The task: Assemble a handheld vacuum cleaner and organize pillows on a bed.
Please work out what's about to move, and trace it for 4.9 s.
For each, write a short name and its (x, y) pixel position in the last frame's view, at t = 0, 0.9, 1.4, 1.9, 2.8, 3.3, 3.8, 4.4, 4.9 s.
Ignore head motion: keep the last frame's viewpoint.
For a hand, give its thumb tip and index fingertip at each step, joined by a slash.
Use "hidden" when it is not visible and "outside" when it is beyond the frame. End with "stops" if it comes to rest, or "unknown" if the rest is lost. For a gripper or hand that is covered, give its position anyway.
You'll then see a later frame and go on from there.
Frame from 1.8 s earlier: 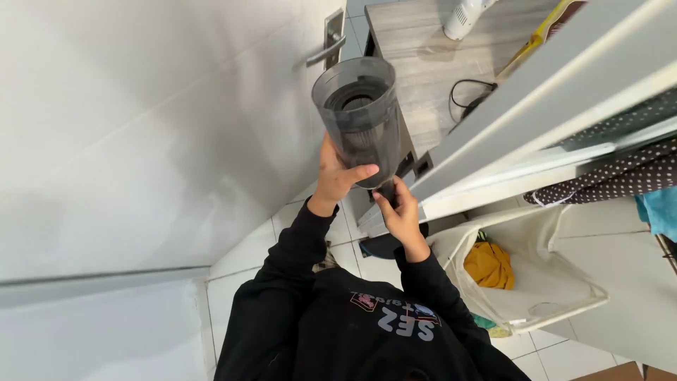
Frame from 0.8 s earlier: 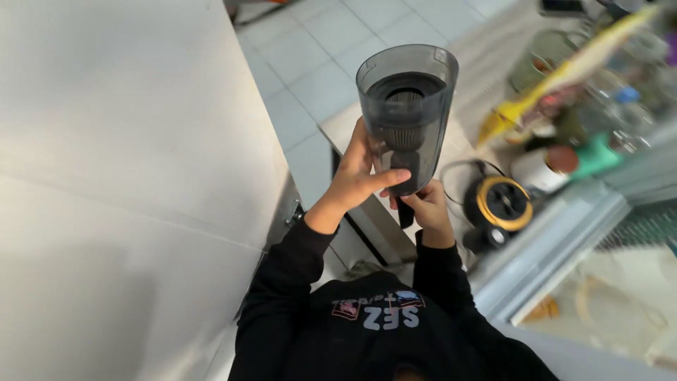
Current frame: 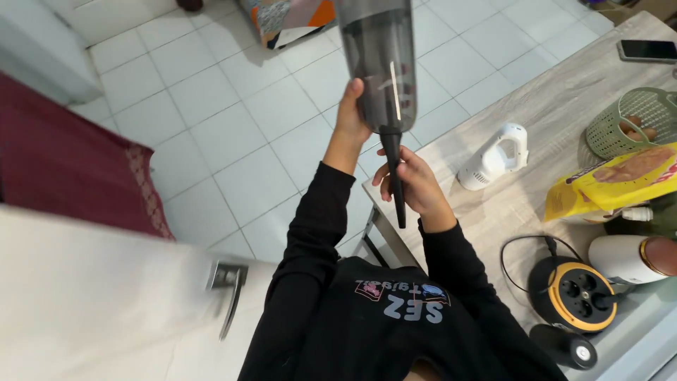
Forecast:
translucent gray dust canister with black nozzle: (381, 69) (387, 7) (395, 12) (408, 15) outside (399, 12) (404, 15) (425, 56) (434, 130)
left hand: (358, 81)/(390, 65) (355, 4)/(409, 5) (369, 7)/(407, 23) (375, 3)/(415, 25) outside outside/(413, 9) outside/(417, 12) (384, 43)/(435, 75) (397, 111)/(429, 155)
right hand: (400, 163)/(380, 154) (357, 100)/(363, 97) (342, 78)/(347, 81) (344, 79)/(350, 79) (338, 80)/(343, 79) (344, 88)/(349, 86) (353, 89)/(357, 89) (371, 105)/(357, 105) (364, 154)/(354, 155)

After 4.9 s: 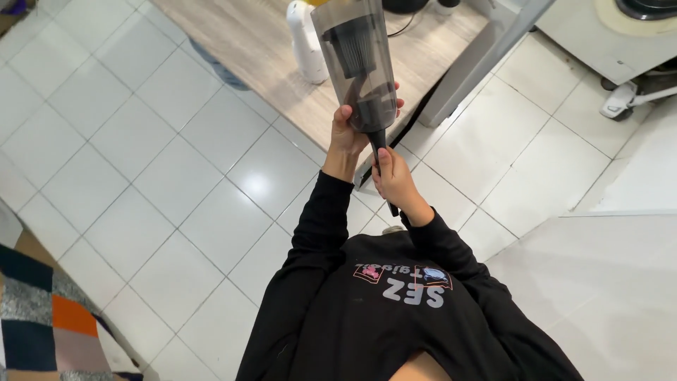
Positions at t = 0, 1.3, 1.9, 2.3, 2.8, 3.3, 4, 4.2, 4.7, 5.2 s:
translucent gray dust canister with black nozzle: (358, 69) (570, 331) (538, 329) (483, 216) (477, 89) (506, 6) outside outside outside (274, 87)
white door with metal lever handle: (592, 291) (592, 291) outside outside outside outside outside outside (585, 14) (585, 14)
left hand: (346, 108)/(382, 73) (500, 346)/(552, 330) (488, 368)/(531, 332) (463, 274)/(484, 226) (472, 141)/(474, 107) (510, 53)/(503, 23) (542, 17)/outside (543, 15)/outside (474, 34)/(446, 4) (322, 103)/(291, 92)
right hand: (382, 148)/(373, 165) outside outside (498, 287)/(562, 298) (507, 148)/(543, 117) (548, 57)/(568, 22) (558, 22)/outside (557, 22)/outside (474, 22)/outside (329, 34)/(327, 10)

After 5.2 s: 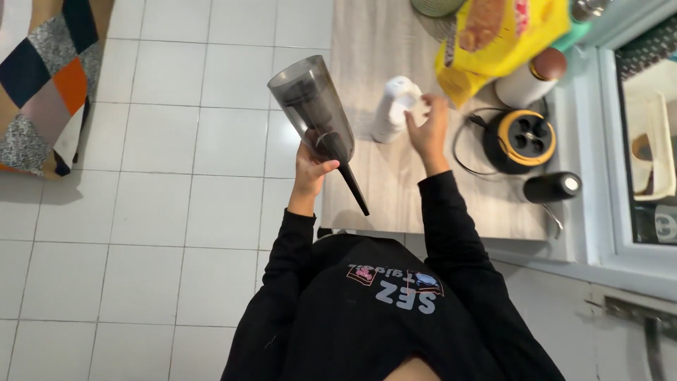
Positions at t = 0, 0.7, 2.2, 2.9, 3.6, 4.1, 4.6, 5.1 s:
translucent gray dust canister with black nozzle: (315, 113) (307, 92) (395, 113) (354, 107) (370, 107) (355, 90) (344, 96) (329, 90)
white vacuum motor body with handle: (396, 108) (398, 112) (397, 157) (464, 165) (459, 160) (442, 147) (423, 151) (427, 157)
left hand: (337, 162)/(326, 128) (308, 125)/(320, 97) (351, 135)/(358, 103) (327, 105)/(337, 93) (341, 102)/(362, 91) (338, 93)/(358, 79) (327, 99)/(346, 87) (306, 98)/(329, 78)
right hand: (407, 113)/(423, 96) (422, 89)/(422, 84) (425, 137)/(431, 141) (521, 162)/(521, 159) (519, 181)/(516, 173) (496, 172)/(493, 168) (465, 201)/(457, 180) (474, 202)/(474, 189)

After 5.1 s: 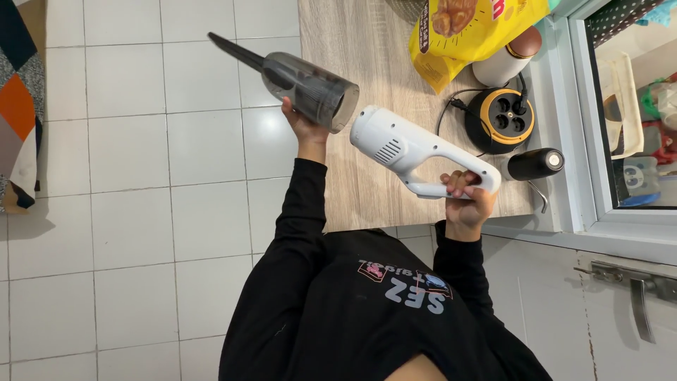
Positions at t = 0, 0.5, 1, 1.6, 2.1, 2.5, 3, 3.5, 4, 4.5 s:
translucent gray dust canister with black nozzle: (307, 90) (317, 91) (319, 89) (320, 78) (305, 70) (311, 75) (313, 75) (328, 63) (331, 69) (332, 69)
white vacuum motor body with handle: (418, 151) (414, 145) (414, 143) (394, 145) (356, 152) (354, 167) (350, 170) (357, 161) stops
left hand: (284, 102)/(306, 76) (297, 104)/(321, 71) (299, 106)/(319, 68) (306, 93)/(329, 80) (300, 95)/(321, 87) (307, 107)/(326, 99) (304, 113)/(332, 103) (321, 95)/(330, 77) (318, 98)/(349, 80) (319, 100)/(339, 94)
right hand: (469, 191)/(468, 178) (471, 194)/(470, 180) (472, 185)/(468, 173) (432, 198)/(432, 181) (381, 228)/(374, 183) (366, 204)/(366, 188) (353, 213)/(353, 195) (365, 200)/(363, 188) (377, 200)/(374, 192) (378, 198)/(372, 190)

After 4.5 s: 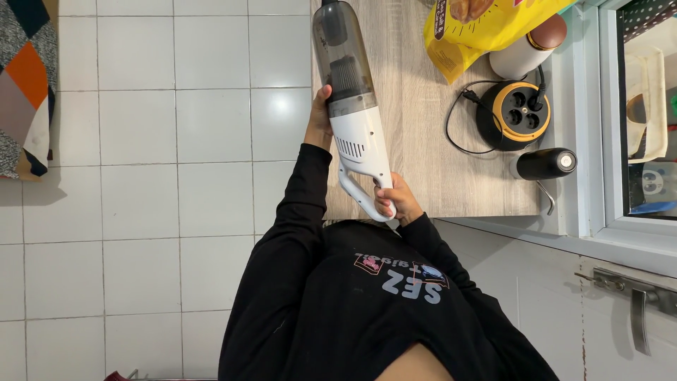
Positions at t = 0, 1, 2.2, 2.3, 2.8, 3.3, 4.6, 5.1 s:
translucent gray dust canister with black nozzle: (342, 55) (337, 56) (327, 51) (328, 50) (325, 54) (320, 62) stops
left hand: (326, 87)/(348, 82) (322, 79)/(344, 75) (314, 75)/(337, 62) (317, 75)/(340, 64) (320, 79)/(328, 61) (321, 89)/(323, 68) (310, 100)/(334, 83) (310, 98)/(335, 80)
right hand: (380, 192)/(375, 184) (383, 186)/(383, 182) (381, 193)/(379, 179) (381, 193)/(380, 178) (377, 195)/(379, 176) (375, 196)/(383, 175) (385, 205)/(381, 190) (391, 200)/(385, 187)

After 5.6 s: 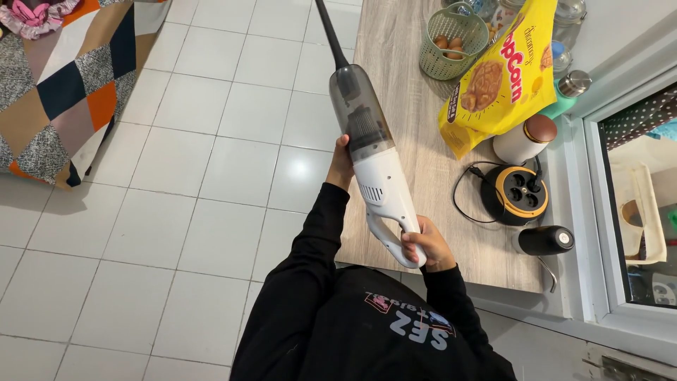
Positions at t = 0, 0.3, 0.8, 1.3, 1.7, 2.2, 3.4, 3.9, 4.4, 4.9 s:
translucent gray dust canister with black nozzle: (360, 109) (366, 100) (375, 100) (358, 106) (347, 111) (341, 120) (347, 112) (267, 137) (155, 148) (117, 137)
white vacuum motor body with handle: (387, 199) (390, 193) (392, 185) (378, 189) (371, 192) (370, 198) (368, 188) (311, 201) (218, 200) (187, 181)
left hand: (345, 136)/(368, 130) (351, 126)/(374, 121) (363, 120)/(375, 114) (348, 129)/(366, 126) (335, 137)/(362, 132) (306, 79)/(334, 80) (332, 140)/(356, 138) (288, 190)/(293, 181) (189, 200)/(209, 189) (149, 181)/(173, 168)
right hand: (404, 237)/(403, 229) (405, 228)/(402, 219) (392, 219)/(392, 211) (378, 225)/(380, 213) (372, 228)/(372, 214) (374, 233)/(375, 224) (370, 222)/(371, 213) (323, 226)/(322, 223) (230, 219)/(231, 217) (203, 188)/(202, 188)

